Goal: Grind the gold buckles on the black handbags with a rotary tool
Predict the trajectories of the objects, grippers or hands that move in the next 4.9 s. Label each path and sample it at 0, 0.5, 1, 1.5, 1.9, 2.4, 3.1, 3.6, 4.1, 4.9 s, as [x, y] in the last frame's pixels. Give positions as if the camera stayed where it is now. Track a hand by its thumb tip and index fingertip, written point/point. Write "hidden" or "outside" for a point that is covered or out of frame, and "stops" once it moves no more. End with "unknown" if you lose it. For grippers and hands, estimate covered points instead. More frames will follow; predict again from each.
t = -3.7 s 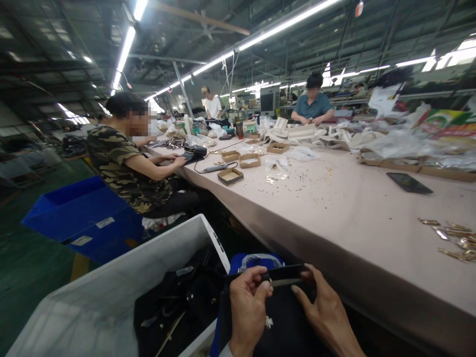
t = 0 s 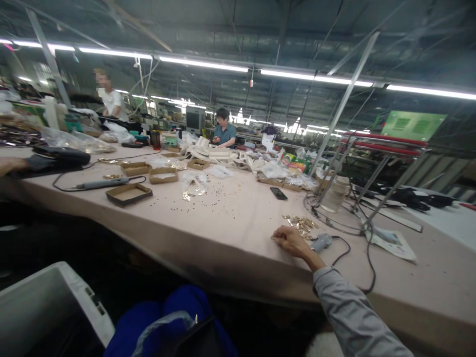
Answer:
right hand: [273, 240]/[275, 241] outside/[173, 350] outside outside outside outside outside outside outside outside

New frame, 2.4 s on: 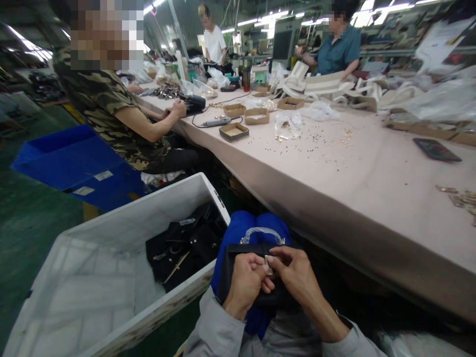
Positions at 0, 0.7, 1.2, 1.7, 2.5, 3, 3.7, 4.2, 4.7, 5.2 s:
black handbag: [260, 278] [264, 281] [265, 281] [266, 282] [265, 281] [272, 280] [267, 276] stops
gold buckle: [268, 265] [267, 271] [268, 270] [270, 271] [266, 270] [266, 242] stops
left hand: [274, 265]/[269, 269] [274, 258]/[267, 270] [275, 260]/[270, 269] [276, 260]/[270, 267] [270, 260]/[262, 265] [267, 250]/[272, 248] [263, 245]/[267, 246] stops
right hand: [268, 257]/[269, 253] [271, 270]/[270, 264] [270, 272]/[274, 264] [270, 272]/[275, 266] [277, 279]/[264, 274] [271, 242]/[270, 247] [265, 237]/[266, 245] [265, 235]/[267, 245] [265, 239]/[266, 247] [266, 241]/[264, 246]

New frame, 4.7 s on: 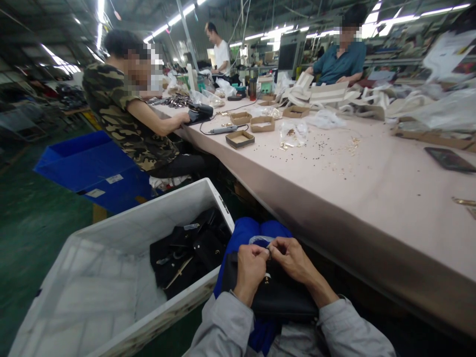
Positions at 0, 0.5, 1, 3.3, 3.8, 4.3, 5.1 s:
black handbag: [272, 290] [271, 288] [274, 288] hidden [261, 272] [272, 285] [272, 285]
right hand: [270, 248]/[271, 256] [271, 250]/[269, 255] [272, 261]/[268, 254] unknown

